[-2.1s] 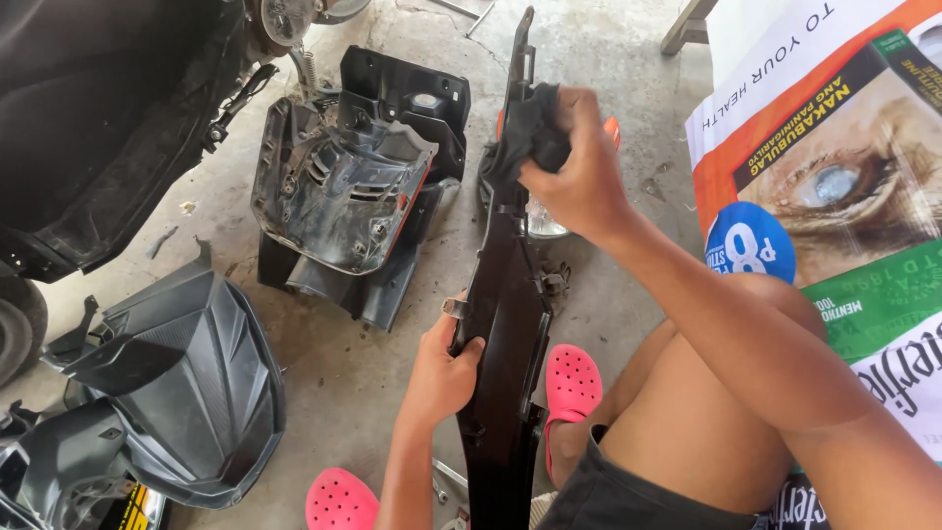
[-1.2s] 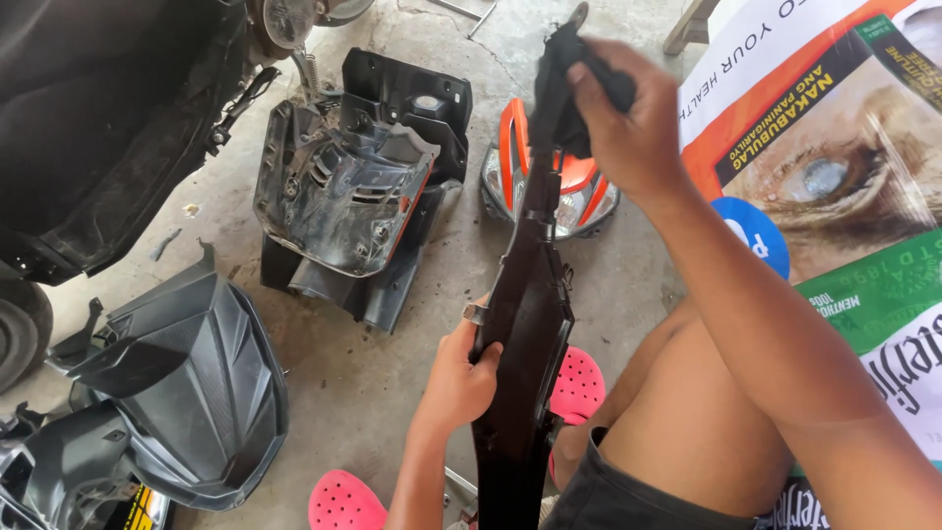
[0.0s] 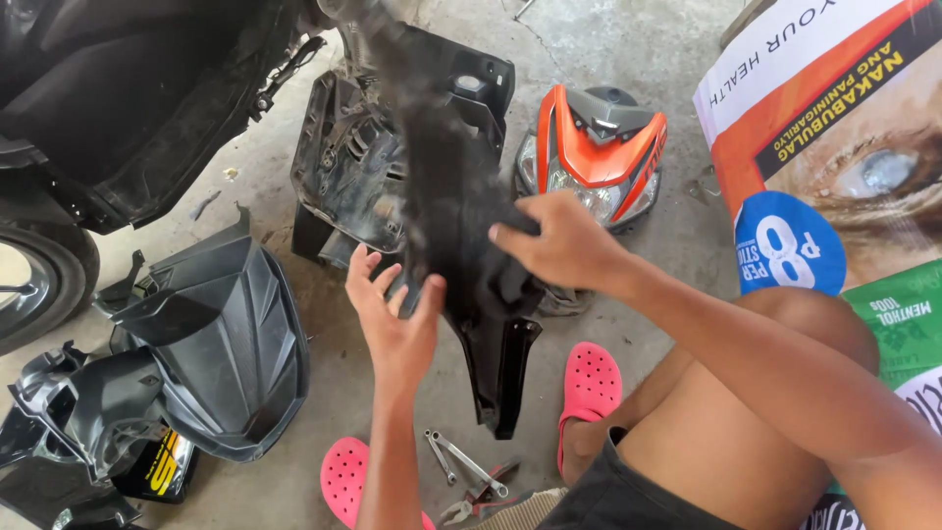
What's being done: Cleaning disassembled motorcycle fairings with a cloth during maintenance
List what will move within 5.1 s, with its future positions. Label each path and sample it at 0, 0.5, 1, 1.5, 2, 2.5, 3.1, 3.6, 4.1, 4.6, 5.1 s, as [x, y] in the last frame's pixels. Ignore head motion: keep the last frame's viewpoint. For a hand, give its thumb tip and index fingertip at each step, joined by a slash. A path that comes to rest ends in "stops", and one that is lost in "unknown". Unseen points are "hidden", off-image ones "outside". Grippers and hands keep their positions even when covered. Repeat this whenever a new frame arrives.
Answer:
long black Yamaha side fairing with orange decals: [449, 206] [560, 132] [519, 190] [462, 194] [440, 205] [422, 214] [501, 225] [533, 197] [537, 238] [568, 207] [533, 213]
black wiping cloth: [508, 250] [599, 187] [475, 236] [464, 263] [447, 373] [448, 377] [480, 285] [515, 263] [502, 304] [538, 273] [501, 294]
left hand: [443, 278]/[367, 248] [518, 358]/[499, 262] [453, 291]/[507, 284] [436, 290]/[441, 245] [410, 290]/[436, 242] [390, 274]/[453, 248] [469, 315]/[487, 269] [487, 314]/[526, 283] [486, 310]/[517, 296] [521, 302]/[557, 284] [483, 312]/[511, 303]
right hand: [494, 234]/[526, 249] [589, 141]/[598, 129] [487, 266]/[480, 223] [468, 303]/[474, 273] [462, 395]/[450, 365] [453, 374]/[448, 348] [487, 320]/[470, 261] [539, 283]/[500, 213] [522, 344]/[491, 293] [534, 284]/[537, 217] [509, 292]/[500, 228]

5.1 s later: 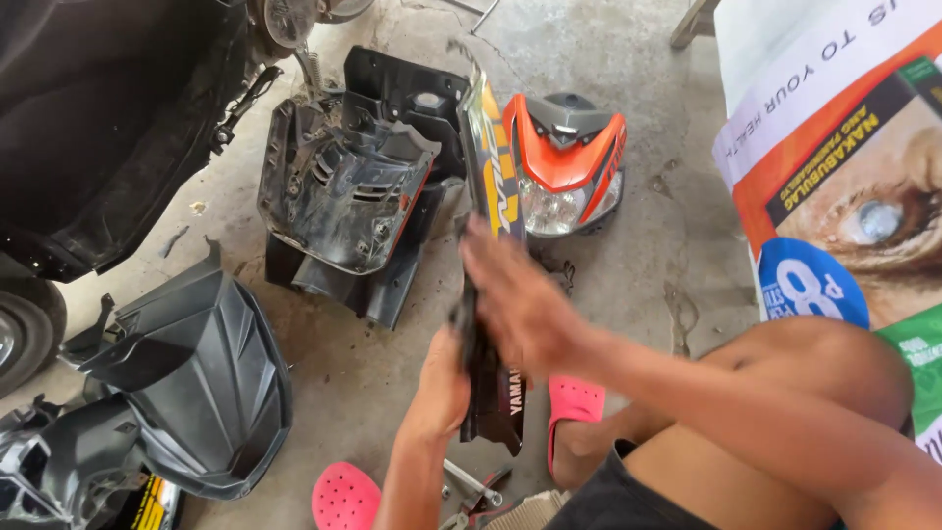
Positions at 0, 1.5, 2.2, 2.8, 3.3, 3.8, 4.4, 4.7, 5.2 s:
long black Yamaha side fairing with orange decals: [497, 221] [420, 195] [549, 246] [510, 293] [501, 298] [485, 348] [496, 354] [492, 323] [507, 326]
black wiping cloth: [471, 309] [448, 300] [601, 86] [533, 178] [549, 170] [447, 244] [444, 216] [465, 194] [468, 250]
left hand: [458, 326]/[486, 312] [447, 353]/[424, 274] [500, 411]/[523, 327] [495, 383]/[478, 274] [490, 367]/[466, 269] [478, 365]/[456, 268] [484, 373]/[455, 271] [493, 365]/[452, 277] [495, 381]/[483, 286]
right hand: [479, 306]/[462, 243] [469, 296]/[467, 231] [598, 116]/[568, 130] [532, 186]/[527, 206] [538, 186]/[553, 164] [446, 277]/[435, 245] [456, 269]/[434, 228] [491, 219]/[471, 193] [500, 260]/[480, 243]

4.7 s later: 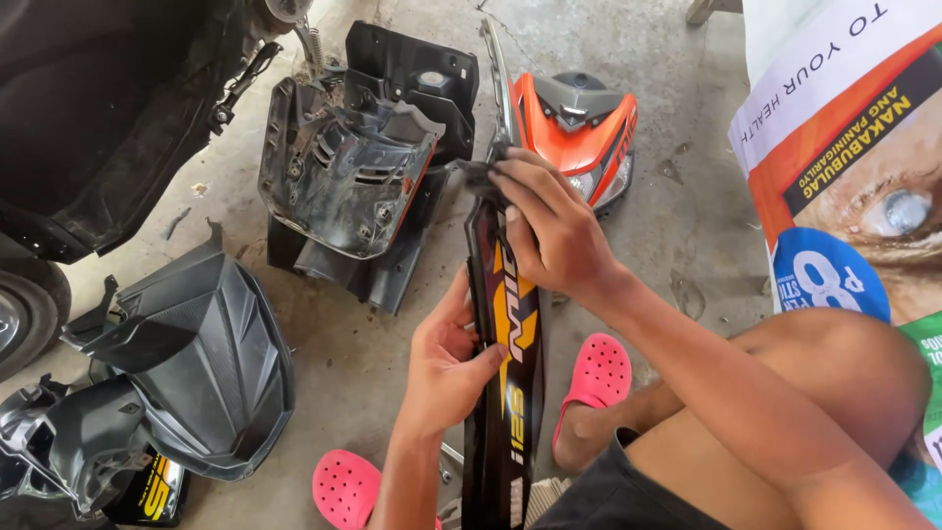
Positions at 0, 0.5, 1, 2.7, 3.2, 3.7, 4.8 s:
long black Yamaha side fairing with orange decals: [508, 309] [523, 313] [535, 274] [553, 288] [451, 245] [467, 304] [446, 311]
black wiping cloth: [486, 177] [487, 234] [543, 109] [742, 121] [499, 227] [502, 209] [469, 262]
left hand: [507, 351]/[469, 262] [509, 368]/[500, 271] [497, 368]/[485, 272] [479, 367]/[511, 306] [512, 336]/[500, 318] [330, 308]/[327, 305] [305, 386]/[298, 366]
right hand: [511, 203]/[491, 176] [519, 245]/[500, 227] [566, 134]/[546, 156] [752, 32]/[738, 60] [498, 232]/[515, 273] [486, 223]/[492, 215] [468, 255]/[480, 235]

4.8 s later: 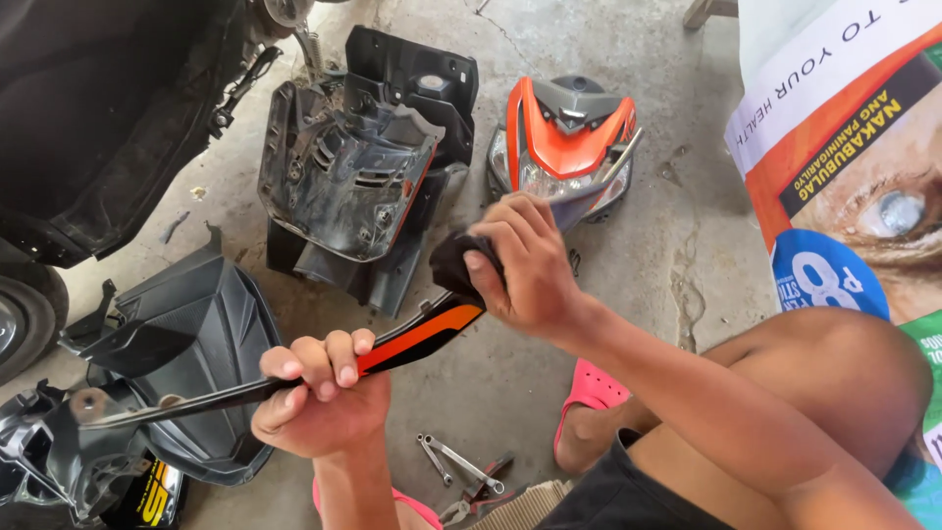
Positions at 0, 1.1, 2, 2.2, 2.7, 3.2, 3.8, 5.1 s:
long black Yamaha side fairing with orange decals: [442, 312] [343, 290] [255, 377] [253, 371] [241, 356] [258, 356] [256, 362] [325, 296]
black wiping cloth: [464, 262] [392, 331] [371, 337] [407, 328] [458, 249] [451, 245] [486, 248] [485, 267]
left hand: [299, 390]/[292, 370] [335, 310]/[351, 244] [159, 451]/[185, 351] [148, 444]/[170, 350] [57, 474]/[82, 376] [122, 430]/[152, 337] [106, 450]/[137, 354] [487, 308]/[446, 273]
right hand: [462, 255]/[474, 235] [422, 389]/[397, 345] [435, 379]/[392, 342] [476, 348]/[422, 334] [478, 280]/[471, 261] [479, 272]/[469, 244] [501, 270]/[489, 241] [482, 255]/[482, 259]

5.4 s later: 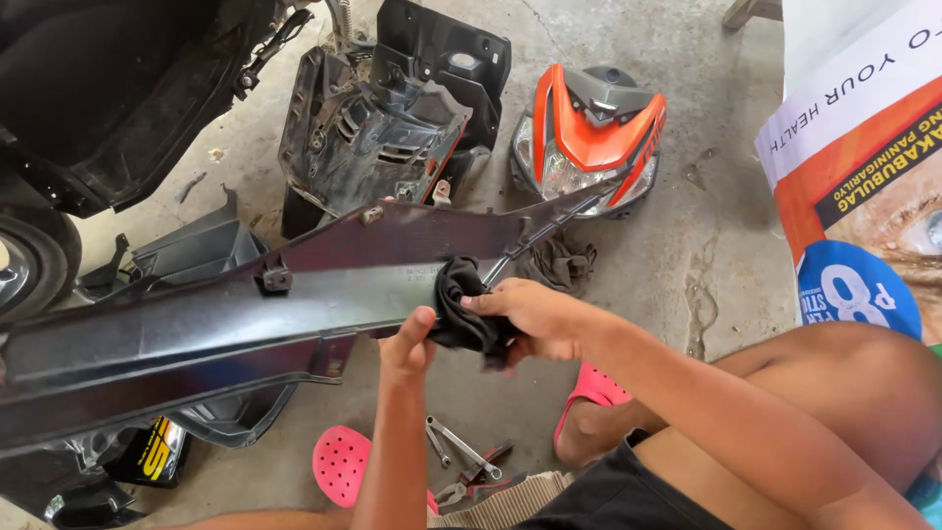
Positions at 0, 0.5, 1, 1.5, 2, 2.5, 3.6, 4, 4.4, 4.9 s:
long black Yamaha side fairing with orange decals: [294, 309] [301, 273] [303, 243] [288, 241] [294, 209] [244, 261] [178, 356] [173, 354] [170, 344] [171, 354]
black wiping cloth: [468, 309] [493, 237] [464, 283] [465, 292] [439, 298] [440, 329] [500, 256] [525, 209] [467, 274] [470, 281]
left hand: [434, 314]/[407, 274] [410, 318]/[385, 261] [431, 344]/[404, 227] [430, 344]/[402, 268] [395, 315]/[398, 245] [312, 322]/[370, 223] [293, 371]/[276, 251] [254, 385]/[234, 253] [265, 390]/[220, 264] [266, 358]/[231, 243]
right hand: [463, 302]/[471, 326] [494, 257]/[496, 225] [471, 299]/[470, 289] [469, 317]/[459, 300] [447, 333]/[434, 305] [449, 347]/[434, 330] [531, 225]/[511, 198] [562, 206]/[553, 159] [471, 305]/[467, 267] [457, 318]/[461, 279]

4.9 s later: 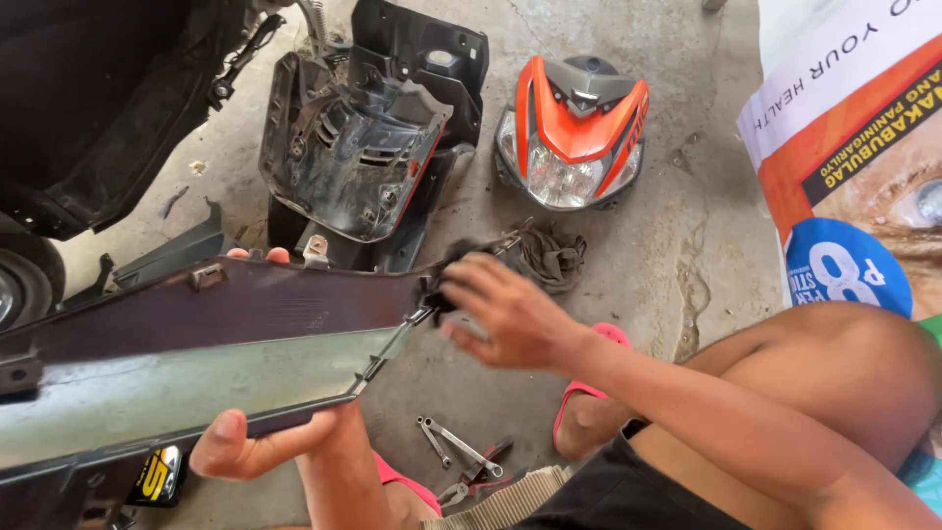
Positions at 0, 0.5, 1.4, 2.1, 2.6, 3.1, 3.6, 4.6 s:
long black Yamaha side fairing with orange decals: [147, 368] [135, 366] [111, 374] [96, 341] [235, 193] [480, 182] [476, 195] [495, 226]
black wiping cloth: [456, 277] [451, 267] [500, 238] [509, 268] [446, 364] [452, 270] [468, 224] [516, 231]
left hand: [246, 367]/[205, 251] [287, 327]/[264, 261] [195, 347]/[179, 262] [81, 376]/[78, 254] [287, 278]/[291, 220] [431, 274]/[473, 282] [423, 274]/[483, 278] [486, 293]/[487, 254]
right hand: [444, 315]/[447, 275] [450, 293]/[453, 263] [500, 236]/[488, 227] [504, 272]/[501, 268] [441, 357]/[448, 351] [457, 302]/[439, 261] [487, 263]/[476, 259] [508, 221]/[512, 214]

